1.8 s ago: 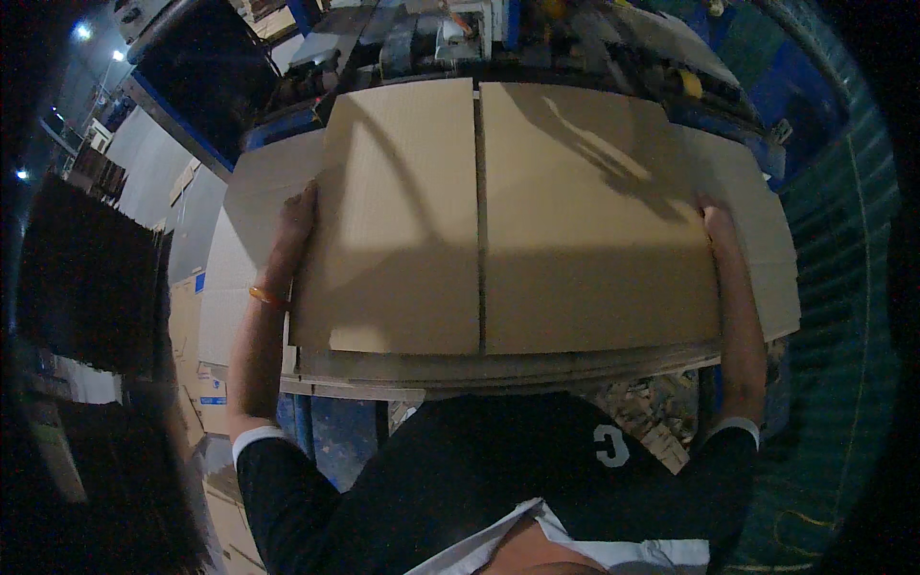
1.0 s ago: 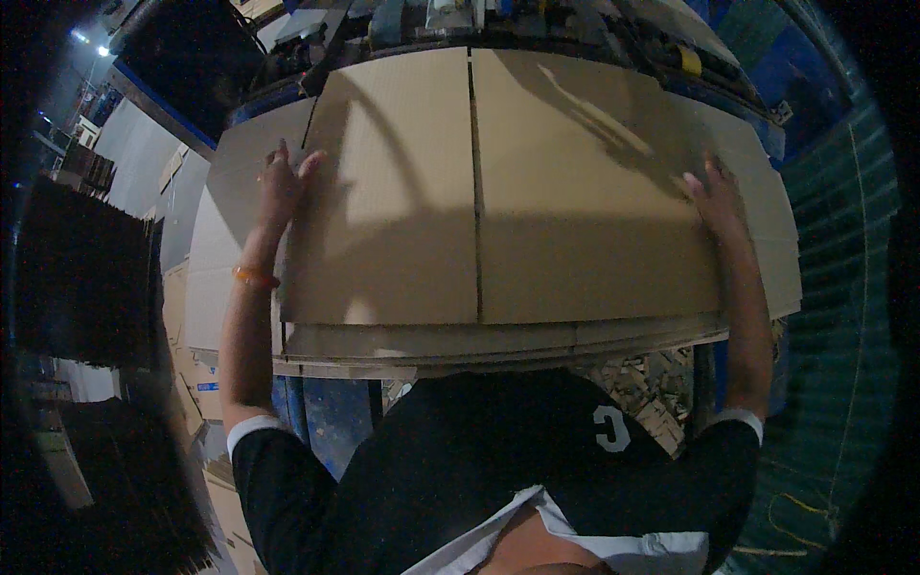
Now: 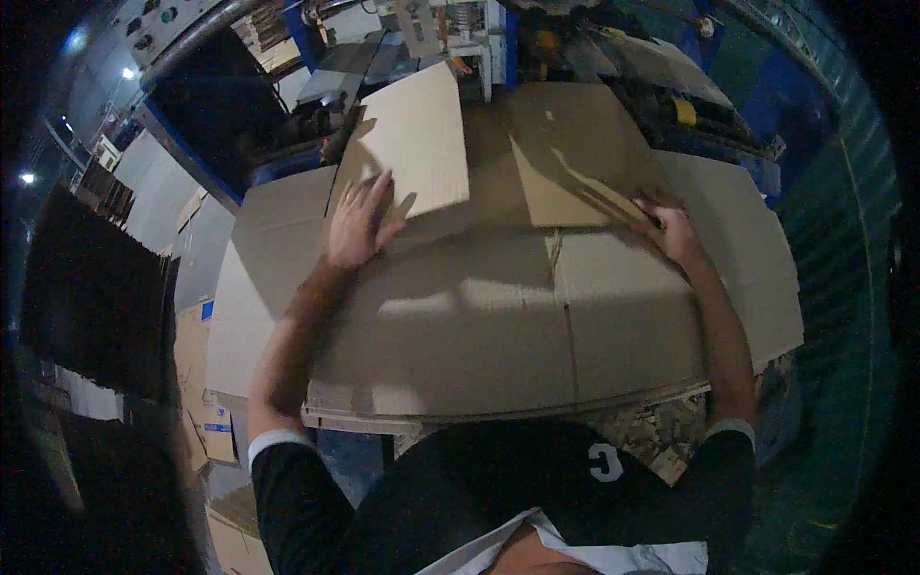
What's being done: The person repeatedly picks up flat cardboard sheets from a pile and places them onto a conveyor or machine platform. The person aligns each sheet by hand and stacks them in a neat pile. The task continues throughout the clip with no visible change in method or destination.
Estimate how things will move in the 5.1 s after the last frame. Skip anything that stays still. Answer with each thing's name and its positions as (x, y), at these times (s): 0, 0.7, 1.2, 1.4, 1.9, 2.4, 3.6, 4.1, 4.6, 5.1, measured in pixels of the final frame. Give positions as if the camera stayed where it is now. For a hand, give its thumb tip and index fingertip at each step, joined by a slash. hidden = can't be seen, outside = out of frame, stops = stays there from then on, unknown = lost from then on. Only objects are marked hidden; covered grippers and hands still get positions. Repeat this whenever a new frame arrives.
flat brown cardboard box blank: (496, 295) (475, 279) (497, 281) (476, 289) (500, 257) (489, 183) hidden hidden hidden hidden
flat brown cardboard box blank: hidden hidden hidden (741, 282) (741, 282) (741, 282) (474, 267) (511, 289) (512, 212) (511, 86)
left hand: (400, 227)/(381, 172) (254, 342)/(220, 356) (205, 344)/(198, 334) (281, 375)/(270, 355) (372, 367)/(392, 335) (392, 258)/(400, 220) (158, 337)/(137, 334) (366, 394)/(371, 363) (378, 306)/(395, 269) (287, 260)/(262, 229)
right hand: (632, 233)/(634, 202) (752, 328)/(762, 318) (798, 323)/(810, 307) (693, 398)/(696, 383) (638, 364)/(628, 341) (624, 261)/(618, 234) (775, 306)/(786, 298) (646, 394)/(638, 386) (628, 288)/(616, 271) (724, 269)/(748, 259)

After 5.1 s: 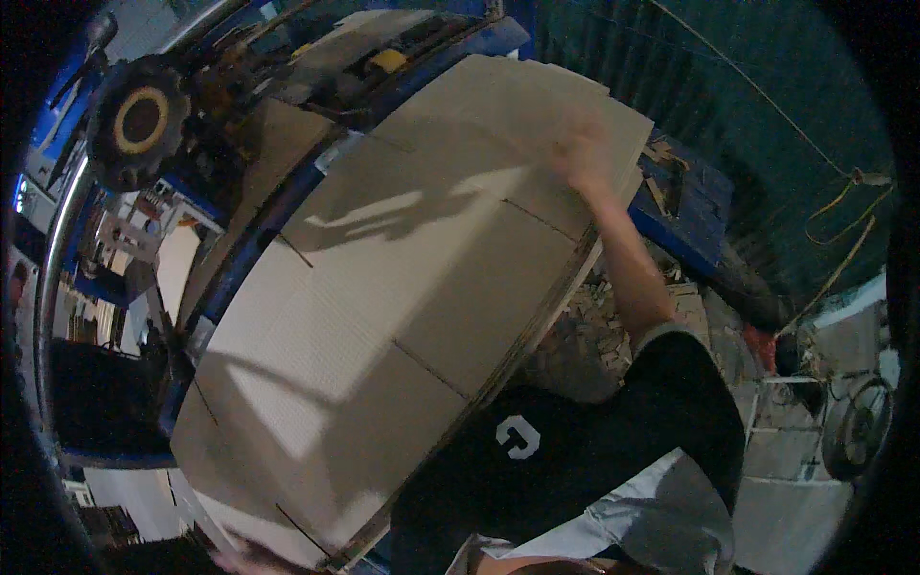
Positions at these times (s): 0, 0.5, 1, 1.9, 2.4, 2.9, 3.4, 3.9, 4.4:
flat brown cardboard box blank: (395, 295) (395, 295) (367, 335) (369, 321) (385, 310) (383, 321) (343, 294) (263, 184) hidden
flat brown cardboard box blank: hidden hidden hidden (237, 521) (237, 521) (237, 521) (237, 521) (237, 521) (297, 456)
left hand: (228, 477)/(194, 473) outside outside (377, 508)/(371, 480) (236, 431)/(246, 433) (288, 452)/(242, 440) (359, 452)/(298, 428) (261, 419)/(203, 422) (354, 554)/(321, 572)
right hand: (534, 148)/(549, 118) (563, 126)/(573, 110) (657, 97)/(653, 89) (519, 282)/(491, 275) (479, 143)/(474, 124) (510, 202)/(488, 157) (509, 253)/(458, 206) (415, 175)/(399, 154) (620, 174)/(627, 156)

